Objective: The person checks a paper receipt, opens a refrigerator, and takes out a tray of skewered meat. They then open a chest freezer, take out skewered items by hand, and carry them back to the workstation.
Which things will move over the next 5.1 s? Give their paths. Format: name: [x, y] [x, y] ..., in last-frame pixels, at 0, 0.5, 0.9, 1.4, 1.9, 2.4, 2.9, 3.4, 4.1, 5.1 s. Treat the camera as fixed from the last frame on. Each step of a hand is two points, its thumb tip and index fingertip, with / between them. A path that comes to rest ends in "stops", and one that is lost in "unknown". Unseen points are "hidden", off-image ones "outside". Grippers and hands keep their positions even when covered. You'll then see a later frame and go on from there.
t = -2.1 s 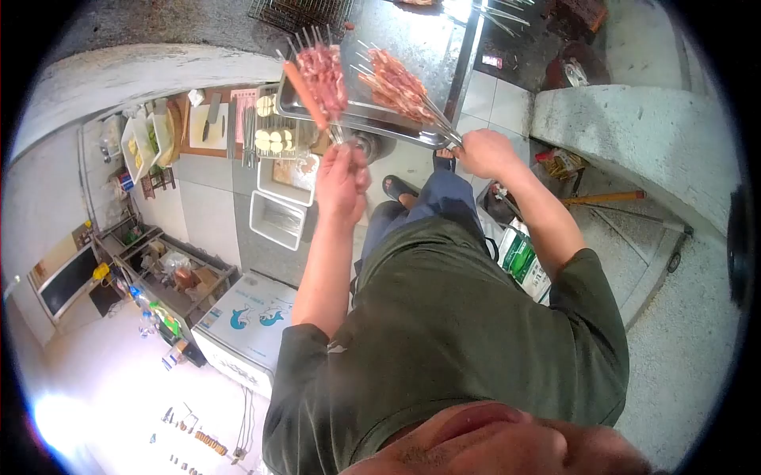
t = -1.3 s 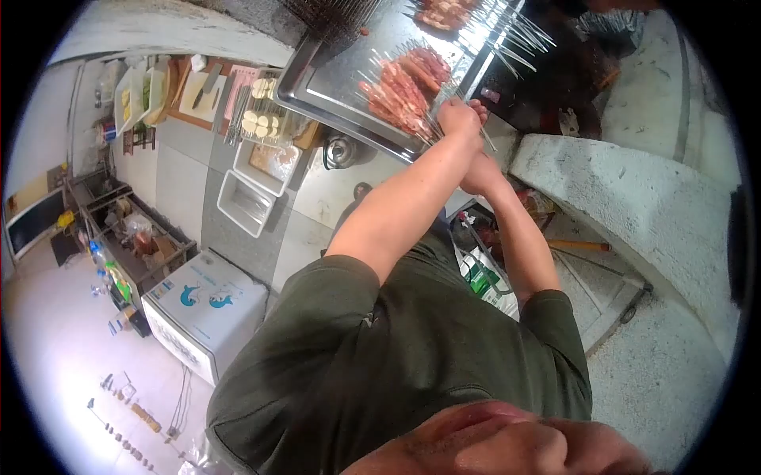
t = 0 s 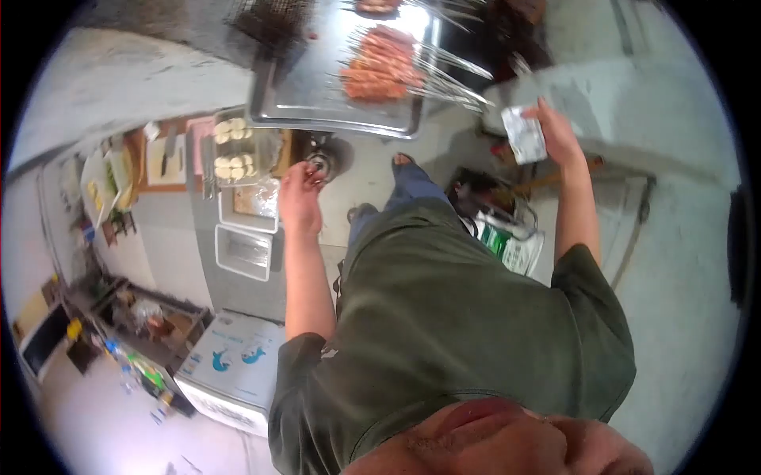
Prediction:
paper receipt: [523, 134] [387, 150] [349, 156] [353, 158] [352, 162] [353, 163] [349, 165] [351, 158] [284, 209] [226, 356]
left hand: [298, 166]/[304, 165] [361, 183]/[369, 180] [345, 180]/[351, 179] [351, 183]/[356, 183] [348, 189]/[354, 188] [348, 187]/[355, 188] [344, 188]/[350, 189] [333, 194]/[340, 191] [324, 345]/[326, 343] [373, 391]/[375, 388]
right hand: [540, 101]/[523, 114] [401, 103]/[381, 123] [350, 111]/[332, 121] [358, 114]/[341, 131] [362, 113]/[342, 132] [364, 117]/[343, 134] [361, 120]/[342, 136] [351, 118]/[335, 123] [262, 178]/[266, 189] [213, 353]/[214, 344]

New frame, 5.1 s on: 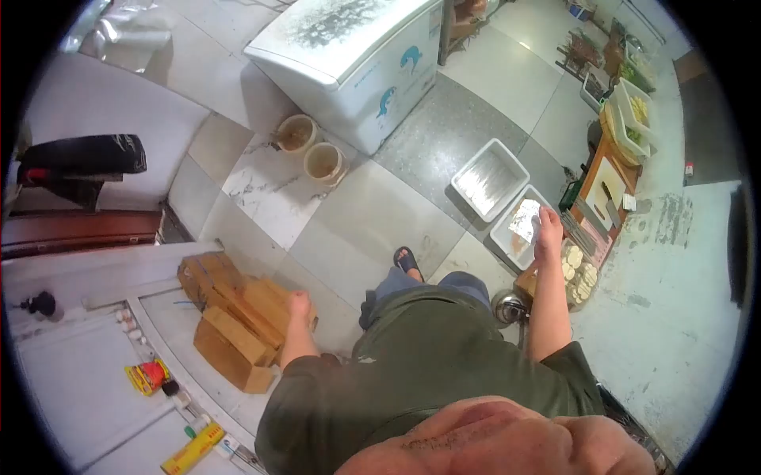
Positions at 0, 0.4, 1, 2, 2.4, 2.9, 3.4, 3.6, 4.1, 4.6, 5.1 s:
paper receipt: [526, 220] [506, 128] [449, 7] outside outside hidden hidden hidden hidden hidden hidden
black hanging curtain: [81, 160] [81, 160] [81, 160] [81, 160] [81, 160] [81, 160] [81, 160] [81, 160] [88, 161] [122, 59] hidden
left hand: [304, 292]/[305, 293] [296, 248]/[296, 251] [304, 202]/[306, 209] [298, 53]/[307, 53] [315, 89]/[322, 90] [387, 247]/[398, 250] [263, 291]/[269, 291] [240, 328]/[249, 328] [152, 282]/[158, 284] [99, 232]/[102, 234] [98, 272]/[103, 274]
right hand: [542, 208]/[539, 206] [522, 116]/[519, 118] outside/[459, 6] outside outside outside [205, 65]/[207, 66] [171, 126]/[173, 125] [69, 237]/[72, 239] [80, 111]/[81, 112] [88, 217]/[88, 217]

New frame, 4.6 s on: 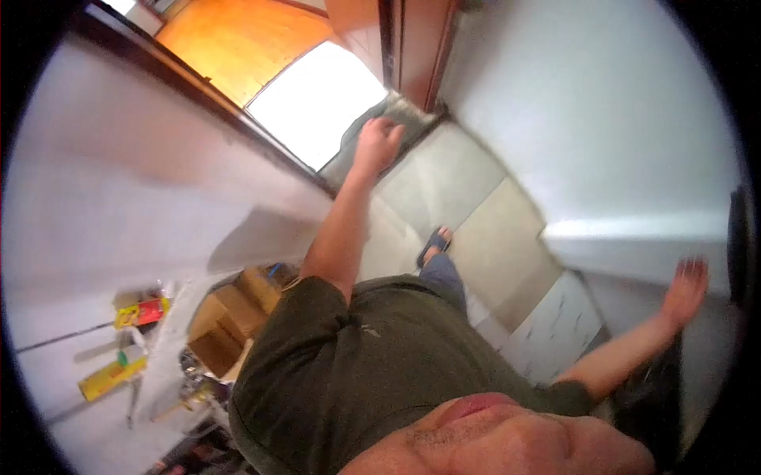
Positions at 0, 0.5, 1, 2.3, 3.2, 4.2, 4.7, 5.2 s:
left steel refrigerator door: hidden hidden hidden [104, 240] [104, 240] [116, 220] [124, 218] [129, 223]
left hand: [400, 131]/[394, 127] [313, 58]/[308, 68] [241, 32]/[241, 41] [100, 140]/[103, 144] [147, 116]/[151, 114] [89, 200]/[89, 209] [92, 207]/[90, 221] [94, 213]/[90, 225]
right hand: [701, 283]/[701, 262] [456, 47]/[456, 41] outside [101, 99]/[103, 101] [73, 196]/[71, 201] [99, 157]/[102, 159] [112, 179]/[112, 180] [90, 196]/[91, 198]

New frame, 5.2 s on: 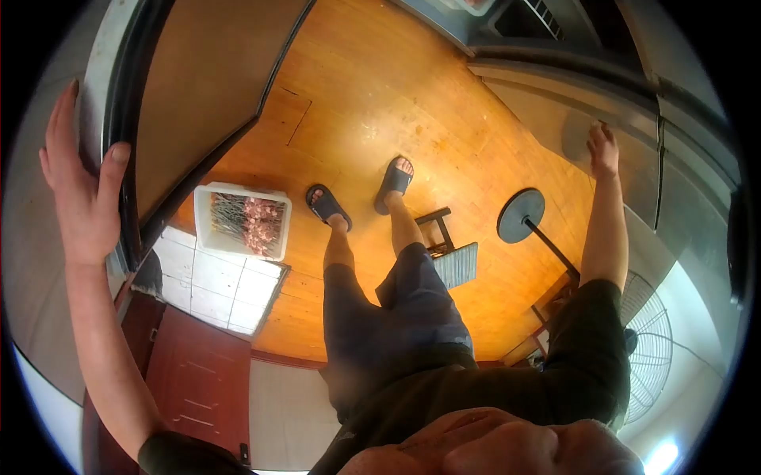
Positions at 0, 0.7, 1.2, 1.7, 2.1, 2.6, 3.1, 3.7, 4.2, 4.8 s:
left steel refrigerator door: [196, 89] [214, 79] [223, 39] [235, 39] [237, 63] [245, 80] [245, 94] [267, 111] [271, 115] [261, 103]
right steel refrigerator door: [571, 137] [567, 181] [566, 205] [559, 230] [555, 230] stops
white plastic food bin: hidden [561, 100] [561, 100] [561, 100] [561, 100] [561, 100] [561, 100] [558, 88] [563, 93] [558, 82]
left hand: [119, 139]/[78, 83] [139, 133]/[92, 78] [145, 140]/[94, 86] [185, 138]/[129, 92] [204, 129]/[141, 89] [257, 128]/[175, 81] [251, 140]/[169, 86] [224, 164]/[153, 131] [168, 206]/[115, 197] unknown
right hand: [593, 130]/[592, 123] [543, 204]/[544, 205] [533, 232]/[533, 229] [522, 277]/[528, 271] [507, 284]/[525, 276] [512, 252]/[507, 255] [507, 191]/[490, 190] [569, 105]/[553, 103] [555, 102]/[555, 96] [529, 97]/[519, 95]

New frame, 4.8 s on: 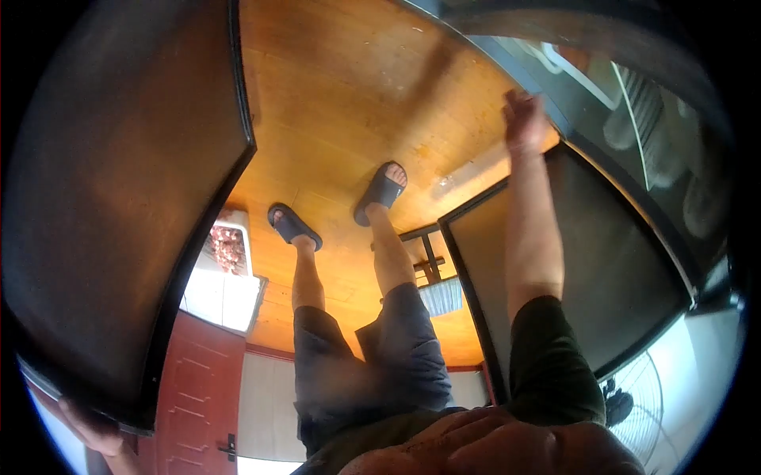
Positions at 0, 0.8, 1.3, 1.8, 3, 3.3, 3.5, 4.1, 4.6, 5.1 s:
left steel refrigerator door: [123, 242] [96, 345] [175, 416] [202, 46] stops
white tray of meat skewers: [227, 246] [227, 246] [227, 246] [227, 246] [286, 178] [323, 166] [325, 170] [317, 172] [306, 169] [310, 163]
right hand: [533, 98]/[518, 95] [428, 338]/[434, 331] [458, 324]/[460, 328] [288, 267]/[291, 263] [361, 139]/[364, 135] [353, 204]/[347, 204] [362, 205]/[359, 206] [354, 206]/[347, 204] [345, 200]/[342, 191] [357, 182]/[361, 176]

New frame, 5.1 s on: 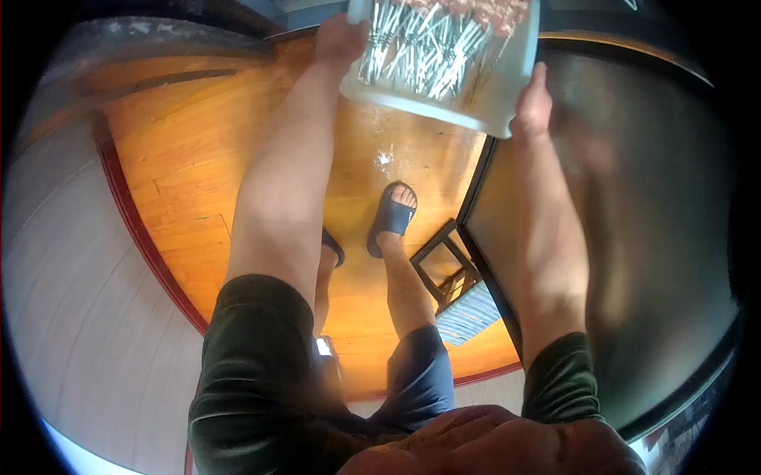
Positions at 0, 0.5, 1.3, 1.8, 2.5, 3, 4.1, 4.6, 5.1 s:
right steel refrigerator door: [618, 226] [618, 226] [618, 226] [664, 142] hidden hidden hidden hidden hidden
white tray of meat skewers: [440, 42] [416, 71] outside outside hidden hidden hidden hidden hidden
left hand: [367, 23]/[354, 27] [319, 142]/[309, 141] [192, 368]/[189, 366] [207, 464]/[207, 458] outside outside outside outside/[122, 474] unknown
right hand: [537, 72]/[520, 77] [471, 73]/[456, 69] [485, 367]/[504, 350] [292, 384]/[304, 325] [144, 365]/[150, 333] [166, 447]/[164, 442] [118, 468]/[117, 463] unknown

